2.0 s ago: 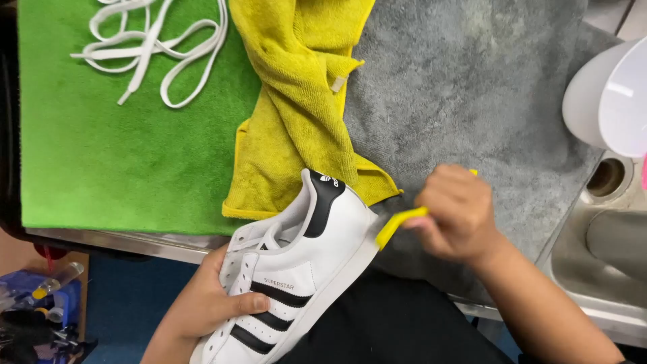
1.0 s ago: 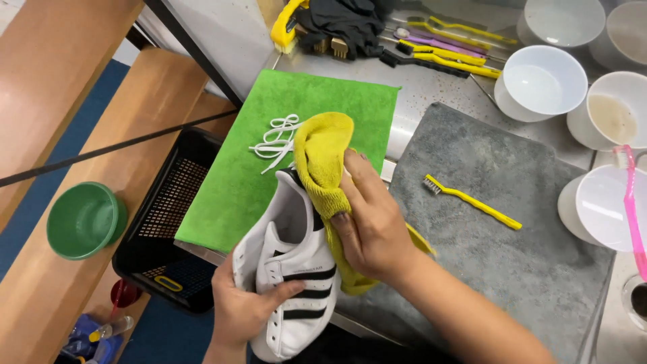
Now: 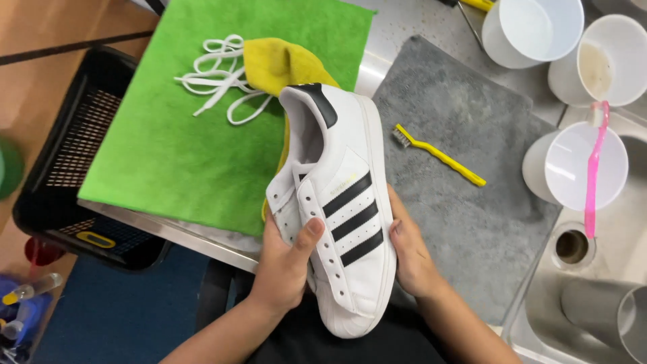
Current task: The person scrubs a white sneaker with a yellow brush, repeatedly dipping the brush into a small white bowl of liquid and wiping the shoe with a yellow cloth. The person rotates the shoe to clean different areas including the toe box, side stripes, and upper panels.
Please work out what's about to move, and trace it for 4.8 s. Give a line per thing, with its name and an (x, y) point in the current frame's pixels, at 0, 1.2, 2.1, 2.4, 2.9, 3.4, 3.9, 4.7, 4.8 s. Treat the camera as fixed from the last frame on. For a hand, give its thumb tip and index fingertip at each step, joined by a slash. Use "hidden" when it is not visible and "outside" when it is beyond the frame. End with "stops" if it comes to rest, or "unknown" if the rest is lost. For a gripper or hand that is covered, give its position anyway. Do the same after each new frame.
white sneaker with black stripes: (339, 207) (330, 193) (329, 197) (330, 197) (339, 190) (341, 188) stops
yellow cleaning brush: (440, 155) (441, 149) (572, 44) (584, 37) (442, 171) (422, 185) (413, 191) (414, 189) (429, 165)
left hand: (316, 219)/(295, 181) (344, 262)/(345, 242) (359, 261)/(342, 231) (354, 257)/(339, 225) (369, 245)/(371, 233) (377, 246)/(379, 234) (378, 246)/(368, 256) (377, 244)/(358, 262) (377, 243)/(378, 238)
right hand: (394, 221)/(367, 175) (439, 150)/(438, 148) (559, 35)/(557, 46) (570, 27)/(564, 36) (429, 177)/(429, 182) (399, 197)/(408, 197) (390, 210)/(403, 205) (392, 206)/(403, 204) (409, 176)/(420, 179)

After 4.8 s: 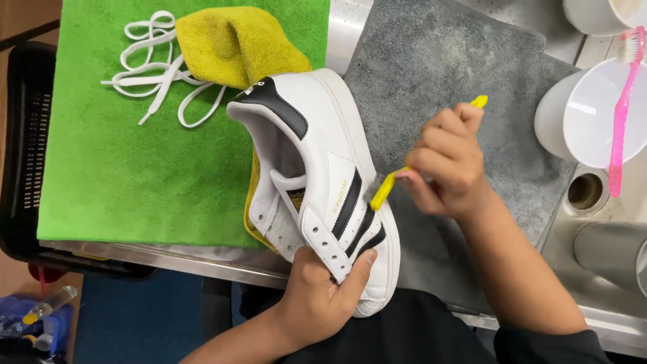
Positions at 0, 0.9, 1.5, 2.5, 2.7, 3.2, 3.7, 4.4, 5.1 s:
white sneaker with black stripes: (321, 190) (319, 191) (324, 190) (321, 187) (322, 190) (320, 190) (319, 188) (317, 190) (195, 235)
yellow cleaning brush: (425, 157) (408, 167) (416, 168) (408, 192) (405, 199) (407, 194) (413, 187) (403, 199) (452, 129)
left hand: (372, 256)/(373, 247) (370, 256)/(371, 230) (377, 257)/(373, 249) (373, 255)/(365, 248) (374, 255)/(372, 237) (374, 255)/(373, 233) (372, 256)/(371, 240) (371, 258)/(373, 246) (232, 316)/(187, 273)
right hand: (401, 174)/(415, 169) (391, 183)/(398, 180) (393, 185)/(403, 178) (379, 225)/(394, 206) (377, 236)/(395, 215) (374, 225)/(395, 210) (382, 217)/(402, 200) (373, 230)/(390, 215) (372, 119)/(374, 106)

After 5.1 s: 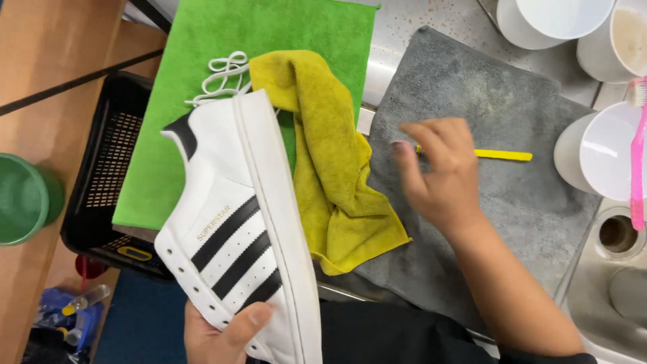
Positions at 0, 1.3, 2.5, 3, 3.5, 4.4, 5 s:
white sneaker with black stripes: (241, 231) (230, 172) (311, 231) (341, 212) (341, 208) (343, 211) (347, 204)
yellow cleaning brush: (473, 154) (473, 154) (473, 154) (473, 164) (639, 42) (613, 18) (462, 211)
yellow microfiber cloth: (332, 162) (323, 200) (402, 187) stops
left hand: (265, 304)/(229, 264) (307, 245)/(308, 236) (331, 285)/(330, 248) (370, 271)/(370, 239) (376, 275)/(373, 244) (379, 274)/(375, 240) (394, 273)/(390, 256)
right hand: (401, 142)/(403, 131) (301, 255)/(292, 255) (457, 155)/(453, 137) (476, 166)/(473, 160) (628, 34)/(632, 37) (603, 8)/(608, 18) (443, 227)/(456, 215)

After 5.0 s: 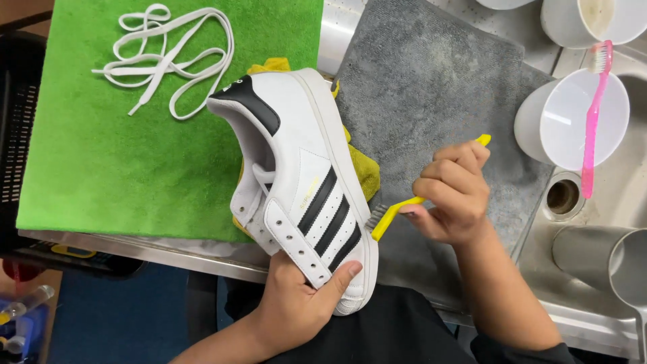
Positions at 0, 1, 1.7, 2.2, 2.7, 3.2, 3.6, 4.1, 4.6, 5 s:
yellow cleaning brush: (427, 192) (415, 186) (423, 192) (417, 190) (412, 186) (405, 191) (411, 189) (406, 217) (402, 212) (407, 197)
left hand: (355, 264)/(351, 245) (362, 259)/(351, 269) (364, 254)/(341, 277) (365, 257)/(346, 274) (362, 259)/(344, 279) (360, 260)/(348, 270) (363, 259)/(336, 284) (362, 262)/(327, 287) (361, 261)/(336, 283) (357, 259)/(349, 267)
right hand: (406, 211)/(421, 195) (395, 210)/(407, 193) (394, 220)/(417, 200) (397, 214)/(416, 196) (392, 203)/(407, 191) (389, 209)/(397, 197) (392, 209)/(405, 195) (379, 252)/(398, 224) (379, 242)/(396, 220) (386, 220)/(402, 205)

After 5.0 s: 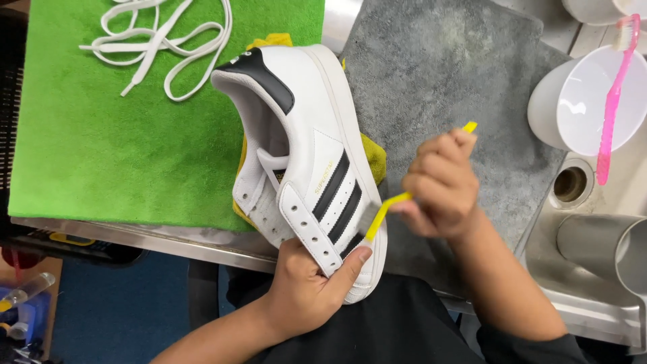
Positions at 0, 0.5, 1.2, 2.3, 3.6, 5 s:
white sneaker with black stripes: (307, 174) (149, 176) (167, 152) (149, 169) (291, 168) (297, 166)
yellow cleaning brush: (418, 184) (455, 136) (455, 136) (455, 136) (450, 143) (419, 208)
yellow microfiber cloth: (373, 159) (373, 159) (310, 145) (311, 136) (343, 89) (343, 89)
left hand: (364, 249)/(355, 257) (254, 271)/(221, 239) (275, 245)/(268, 255) (241, 252)/(232, 220) (283, 216)/(271, 253) (327, 219)/(315, 256)
right hand: (396, 209)/(411, 193) (403, 114)/(406, 98) (303, 222)/(290, 210) (296, 128)/(274, 122) (457, 147)/(451, 141) (375, 253)/(417, 219)

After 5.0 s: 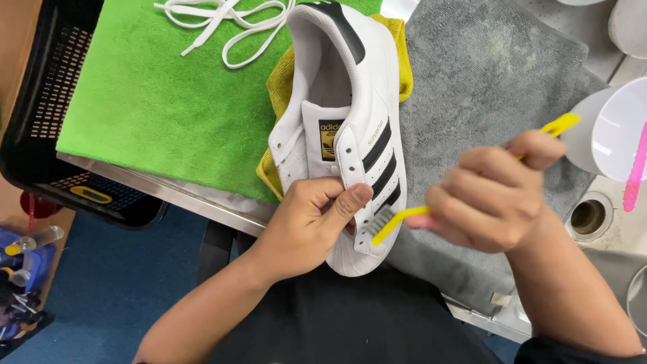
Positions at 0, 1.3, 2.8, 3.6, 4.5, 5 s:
white sneaker with black stripes: (344, 136) (341, 138) (340, 140) (212, 118) (159, 96) (319, 116)
yellow cleaning brush: (468, 182) (456, 171) (418, 200) (477, 116) stops
yellow microfiber cloth: (400, 71) (400, 71) (400, 71) (353, 138) (326, 125) (326, 125)
left hand: (366, 190)/(345, 228) (359, 188)/(341, 225) (349, 182)/(315, 214) (193, 119)/(200, 186) (80, 100)/(142, 97) (296, 121)/(292, 174)
right hand: (412, 224)/(454, 203) (390, 211)/(449, 197) (371, 235)/(412, 222) (368, 109)/(369, 103) (434, 262)/(408, 225) unknown

